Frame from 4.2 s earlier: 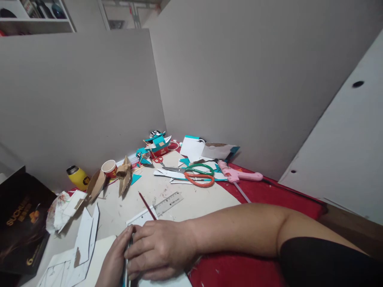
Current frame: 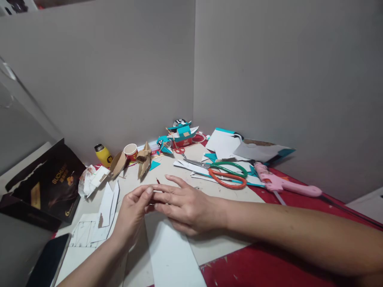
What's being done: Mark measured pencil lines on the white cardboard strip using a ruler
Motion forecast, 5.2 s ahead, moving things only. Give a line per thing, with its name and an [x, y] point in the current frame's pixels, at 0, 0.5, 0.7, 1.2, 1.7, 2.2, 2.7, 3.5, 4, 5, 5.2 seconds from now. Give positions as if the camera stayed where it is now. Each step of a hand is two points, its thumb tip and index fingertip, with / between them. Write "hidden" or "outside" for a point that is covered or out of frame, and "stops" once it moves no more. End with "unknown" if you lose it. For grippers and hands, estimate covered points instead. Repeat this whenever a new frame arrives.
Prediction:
red pencil: [159, 183] [159, 183] [159, 183] [159, 183] [159, 183] [159, 183] [159, 183] [167, 196] [155, 180] [161, 182] [160, 187]
clear plastic ruler: [189, 192] [189, 192] [189, 192] [189, 192] [189, 192] [189, 192] [189, 192] [171, 200] [170, 203] stops
white cardboard strip: [172, 254] [172, 254] [172, 254] [172, 254] [172, 254] [172, 254] [172, 254] [172, 254] [171, 240] [184, 244] [186, 244]
left hand: [155, 188]/[160, 189] [154, 191]/[157, 192] [154, 191]/[153, 193] [154, 191]/[148, 190] [152, 191]/[147, 193] [154, 198]/[150, 202] [143, 183]/[143, 191] [157, 207]/[156, 203] [157, 209]/[157, 203] [164, 214]/[158, 206] [165, 215]/[158, 207]
right hand: [170, 219]/[155, 210] [167, 226]/[156, 217] [168, 229]/[155, 218] [170, 236]/[156, 223] [166, 252]/[149, 232] [174, 262]/[152, 241] [172, 191]/[166, 189] [170, 185]/[172, 188] [165, 182]/[161, 185] [164, 188]/[167, 190] [166, 197]/[167, 196]

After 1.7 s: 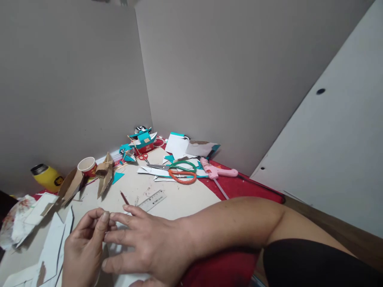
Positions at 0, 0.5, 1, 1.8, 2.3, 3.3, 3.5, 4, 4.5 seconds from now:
red pencil: [125, 199] [125, 199] [125, 199] [132, 212] [117, 197] [125, 197] [124, 203] [124, 207] [125, 209]
clear plastic ruler: [147, 203] [147, 203] [147, 203] [135, 215] [135, 218] [136, 218] [136, 219] [132, 219] [129, 218]
white cardboard strip: [129, 279] [129, 279] [129, 279] [129, 279] [134, 264] [148, 263] [149, 262] [150, 254] [137, 260]
left hand: [109, 214]/[105, 217] [110, 223]/[107, 227] [99, 206]/[101, 215] [121, 229]/[120, 223] [122, 231]/[121, 223] [130, 233]/[122, 227] [130, 235]/[122, 228] [128, 236]/[120, 232] [127, 225]/[121, 219]
right hand: [126, 285]/[105, 267] outside/[107, 280] [131, 207]/[125, 206] [135, 198]/[137, 200] [128, 197]/[124, 201] [128, 203]/[131, 205] [130, 214]/[132, 211] [132, 219]/[132, 213] [131, 225]/[135, 216]

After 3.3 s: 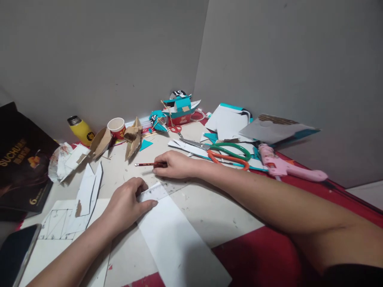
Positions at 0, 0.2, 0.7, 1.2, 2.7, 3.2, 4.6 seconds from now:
red pencil: [151, 164] [150, 170] [150, 174] [152, 177] [160, 148] [156, 160] [154, 161]
clear plastic ruler: [163, 189] [164, 189] [159, 189] [158, 188] [152, 174] [152, 175] [157, 177]
white cardboard strip: [178, 241] [181, 241] [183, 235] [175, 246] [132, 216] [124, 219] [136, 229]
left hand: [154, 200]/[146, 192] [154, 202]/[146, 193] [152, 202]/[144, 196] [155, 195]/[147, 185] [138, 173]/[141, 170] [136, 172]/[137, 166] [143, 177]/[149, 175]
right hand: [155, 171]/[157, 173] [157, 182]/[157, 180] [158, 188]/[157, 182] [160, 195]/[163, 187] [156, 155]/[153, 155] [160, 175]/[163, 173] [157, 174]/[165, 176]

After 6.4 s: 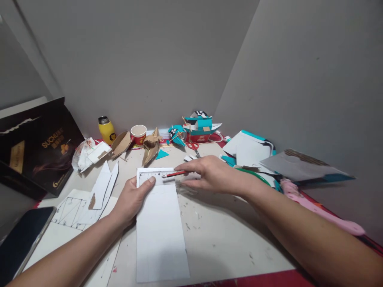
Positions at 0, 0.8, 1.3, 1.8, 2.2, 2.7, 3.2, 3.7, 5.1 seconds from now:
red pencil: [177, 174] [180, 161] [186, 161] [183, 165] [184, 165] [184, 164] [183, 163] [187, 160] hidden
clear plastic ruler: [169, 178] [160, 162] [171, 170] [168, 174] [168, 176] [166, 176] [166, 176] [169, 173] hidden
white cardboard strip: [160, 226] [167, 211] [177, 222] [178, 226] [178, 224] [177, 224] [177, 218] [181, 218] hidden
brown cardboard boat hull: [121, 144] hidden hidden hidden hidden hidden hidden hidden [113, 144]
left hand: [159, 178]/[159, 179] [148, 171]/[146, 166] [159, 177]/[159, 174] [159, 180]/[161, 181] [160, 183]/[163, 178] [156, 180]/[157, 180] [154, 178]/[158, 180] [154, 178]/[157, 180] [111, 143]/[106, 139]
right hand: [184, 183]/[174, 174] [168, 163]/[171, 178] [168, 169]/[176, 178] [164, 176]/[167, 182] [164, 179]/[164, 184] [166, 178]/[168, 182] [165, 179]/[165, 182] [168, 177]/[166, 175] unknown

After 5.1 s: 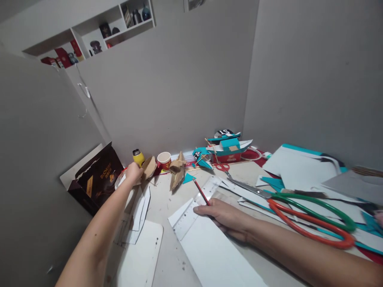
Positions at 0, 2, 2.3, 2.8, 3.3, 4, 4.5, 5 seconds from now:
red pencil: hidden [222, 173] [220, 173] [211, 178] [211, 175] [231, 171] [233, 170] [222, 175]
brown cardboard boat hull: [147, 170] [208, 204] [209, 206] [202, 210] [205, 218] [205, 219] [155, 171] [150, 172]
left hand: [145, 169]/[141, 166] [193, 184]/[195, 179] [191, 182]/[201, 182] [190, 185]/[203, 192] [192, 186]/[216, 205] [197, 191]/[224, 213] [153, 159]/[161, 162] [150, 162]/[153, 164]

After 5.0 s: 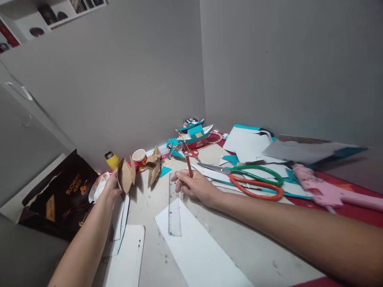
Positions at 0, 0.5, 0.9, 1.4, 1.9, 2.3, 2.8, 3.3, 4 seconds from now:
red pencil: [189, 165] [203, 148] [187, 164] [190, 162] [193, 161] [194, 161] [193, 163] [186, 168] [171, 197]
clear plastic ruler: [175, 205] [175, 205] [175, 205] [175, 205] [171, 202] [165, 200] [162, 197] [140, 179] [150, 210]
white cardboard strip: [197, 250] [197, 250] [197, 250] [197, 250] [197, 250] [197, 250] [197, 250] [197, 250] [185, 264]
right hand: [174, 172]/[173, 181] [188, 152]/[186, 148] [174, 176]/[177, 182] [176, 174]/[182, 179] [178, 167]/[184, 177] [178, 166]/[185, 178] [177, 169]/[185, 179] [174, 180]/[179, 184] [182, 213]/[185, 205]

